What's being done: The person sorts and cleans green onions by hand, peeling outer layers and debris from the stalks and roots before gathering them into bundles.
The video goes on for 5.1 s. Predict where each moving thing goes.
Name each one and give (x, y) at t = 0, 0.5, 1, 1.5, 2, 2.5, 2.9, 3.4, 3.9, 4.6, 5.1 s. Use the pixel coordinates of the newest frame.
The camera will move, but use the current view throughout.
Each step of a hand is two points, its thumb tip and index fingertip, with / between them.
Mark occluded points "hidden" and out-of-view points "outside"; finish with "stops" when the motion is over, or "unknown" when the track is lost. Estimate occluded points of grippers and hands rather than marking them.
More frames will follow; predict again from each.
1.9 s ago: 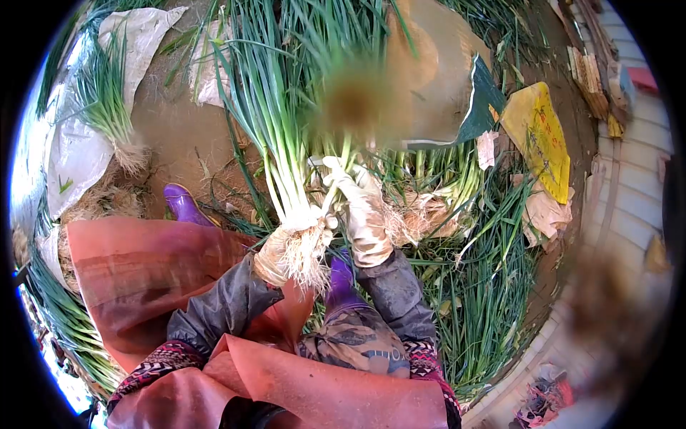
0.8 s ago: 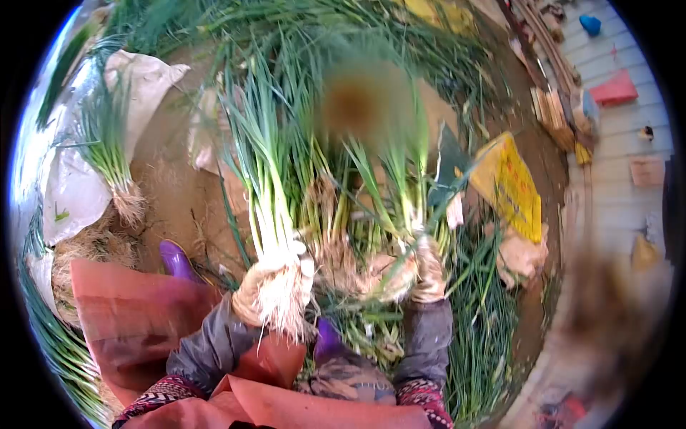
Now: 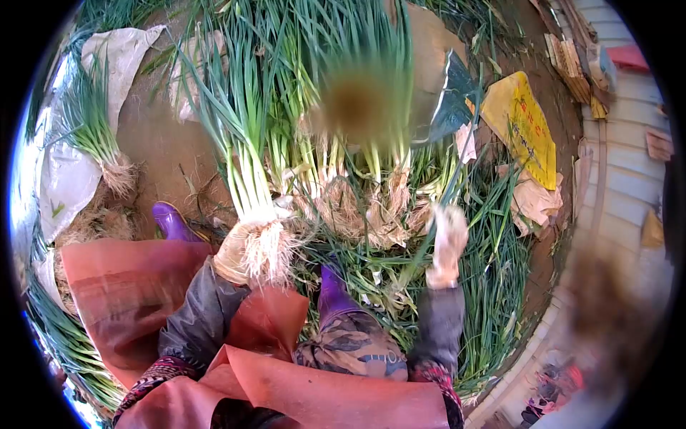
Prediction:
large bunch of peeled green onions: (244, 159) (243, 176) (257, 179) (259, 185) (259, 187) (264, 189) (265, 185) (243, 161) (242, 158) (265, 171) (257, 165)
clump of unpeeled green onions: (399, 134) (397, 118) (394, 127) stops
left hand: (268, 219)/(287, 207) (268, 235)/(286, 231) (278, 239)/(294, 234) (275, 241)/(292, 236) (269, 241)/(284, 240) (271, 239)/(302, 237) (258, 236)/(289, 227) (260, 208)/(280, 201) (266, 201)/(285, 197) (296, 229)/(313, 221) (272, 213)/(292, 206)
right hand: (438, 211)/(433, 219) (372, 157)/(377, 159) (331, 235)/(318, 223) (310, 206)/(309, 174) (340, 240)/(350, 202) (315, 260)/(311, 265) (299, 266)/(290, 239) (327, 158)/(333, 167) (333, 155)/(340, 159) (322, 133)/(328, 137) (335, 149)/(328, 147)

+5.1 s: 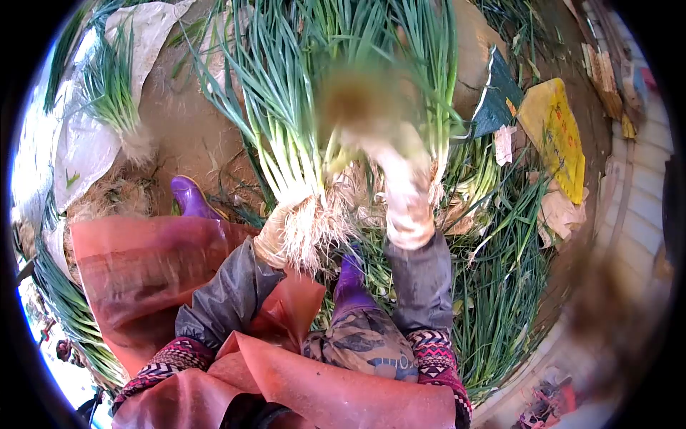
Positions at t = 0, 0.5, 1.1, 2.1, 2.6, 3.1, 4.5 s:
large bunch of peeled green onions: (287, 145) (274, 137) (283, 145) (278, 150) (287, 151) (232, 113) (285, 138)
clump of unpeeled green onions: (442, 116) (442, 116) (442, 116) (442, 116) (442, 116) (442, 116) (430, 129)
left hand: (299, 197)/(321, 191) (270, 197)/(299, 174) (299, 194)/(318, 186) (294, 207)/(316, 192) (301, 209)/(320, 196) (213, 176)/(245, 152) (294, 208)/(321, 193)
right hand: (379, 135)/(371, 131) (360, 121)/(350, 126) (356, 153)/(346, 154) (355, 124)/(348, 124) (334, 120)/(339, 130) (463, 157)/(470, 152) (417, 165)/(413, 172)

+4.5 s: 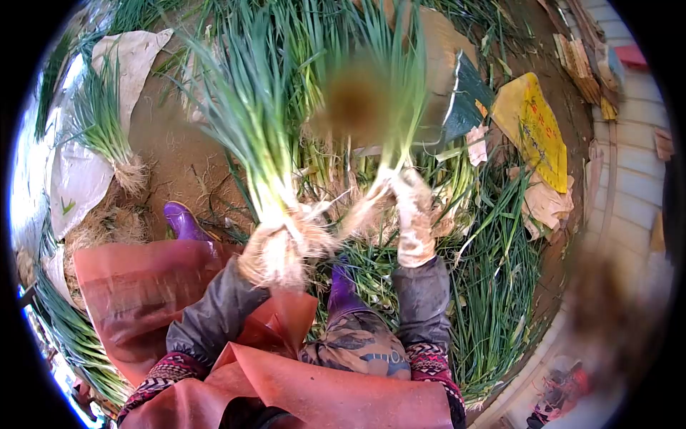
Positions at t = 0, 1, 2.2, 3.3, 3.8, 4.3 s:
large bunch of peeled green onions: (266, 161) (278, 167) (278, 164) (270, 170) (285, 169) (240, 179)
clump of unpeeled green onions: (399, 139) (349, 168) hidden hidden hidden hidden
left hand: (278, 223)/(302, 208) (299, 225)/(323, 214) (277, 233)/(306, 211) (256, 241)/(288, 224) (279, 234)/(307, 219) (227, 238)/(240, 231)
right hand: (390, 174)/(387, 181) (431, 227)/(443, 211) (346, 222)/(351, 226) (312, 175)/(322, 182) (370, 282)/(377, 276) (308, 176)/(301, 166)

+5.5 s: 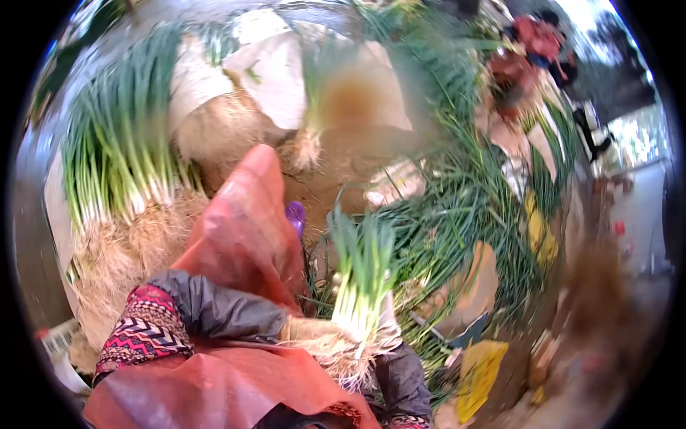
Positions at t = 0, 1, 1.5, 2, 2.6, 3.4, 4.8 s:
large bunch of peeled green onions: (360, 295) (308, 105) (323, 102) stops
brown and green paper sack: (460, 308) (460, 308) (460, 308) (457, 305) (527, 334) (438, 419) (438, 419)
pile of unpeeled green onions: hidden (414, 272) (414, 272) (414, 272) (414, 272) (388, 258) (444, 325)
left hand: (354, 341)/(366, 344) (281, 139)/(266, 133) (385, 235)/(387, 232) (391, 286)/(387, 283) (401, 288)/(403, 278) (382, 243)/(375, 246) (387, 268)/(379, 265)
right hand: (387, 271)/(351, 270) (424, 331)/(428, 336) (424, 402)/(424, 403) (458, 337)/(446, 339) (598, 383)/(596, 378) (423, 320)/(443, 316) (392, 273)/(404, 262)

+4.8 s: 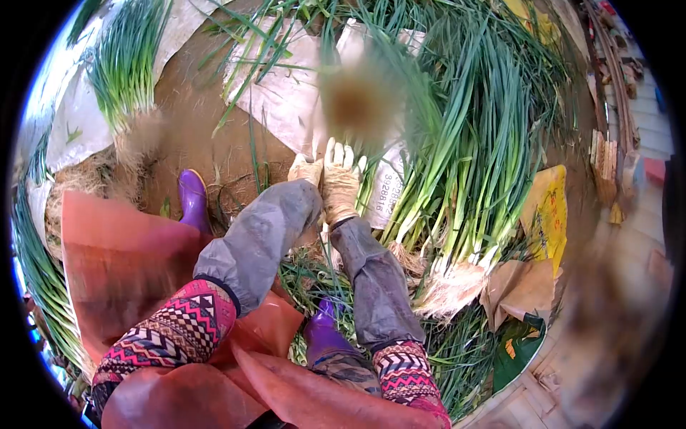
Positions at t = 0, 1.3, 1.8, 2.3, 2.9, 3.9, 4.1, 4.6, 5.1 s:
white printed woven sack: (386, 177) (59, 289) (403, 56) (579, 234) (547, 220) stops
small bunch of green onions: hidden hidden hidden hidden hidden hidden hidden (316, 166) (292, 152)
pile of unpeeled green onions: (466, 177) (466, 177) (466, 177) (466, 177) (440, 185) (401, 164) (391, 146) stops
right hand: (329, 165)/(334, 139) (423, 218)/(478, 196) unknown

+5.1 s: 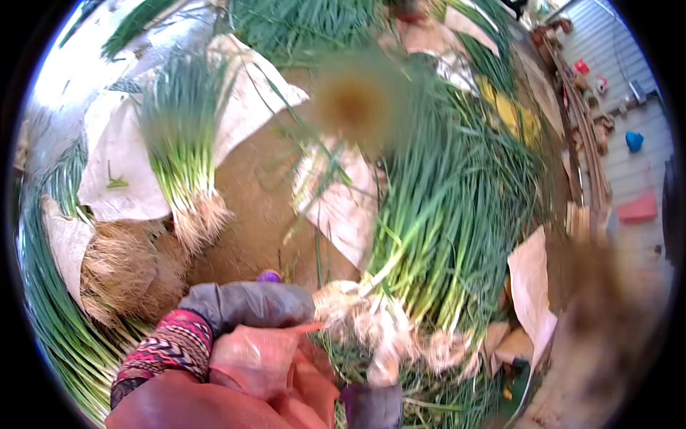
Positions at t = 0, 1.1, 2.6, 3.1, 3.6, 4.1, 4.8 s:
small bunch of green onions: (384, 273) (344, 275) (313, 182) (410, 170) (327, 251) (332, 256) (297, 229)
left hand: (362, 300)/(366, 297) (323, 298)/(324, 309) (304, 210)/(317, 223) (413, 161)/(423, 171) (334, 295)/(340, 291) (336, 286)/(336, 285) (295, 253)/(305, 260)
right hand: (386, 312)/(387, 303) (316, 330)/(321, 328) (371, 270)/(404, 265) (421, 298)/(429, 295) (359, 283)/(348, 284) (357, 248)/(358, 252) (362, 298)/(353, 298)

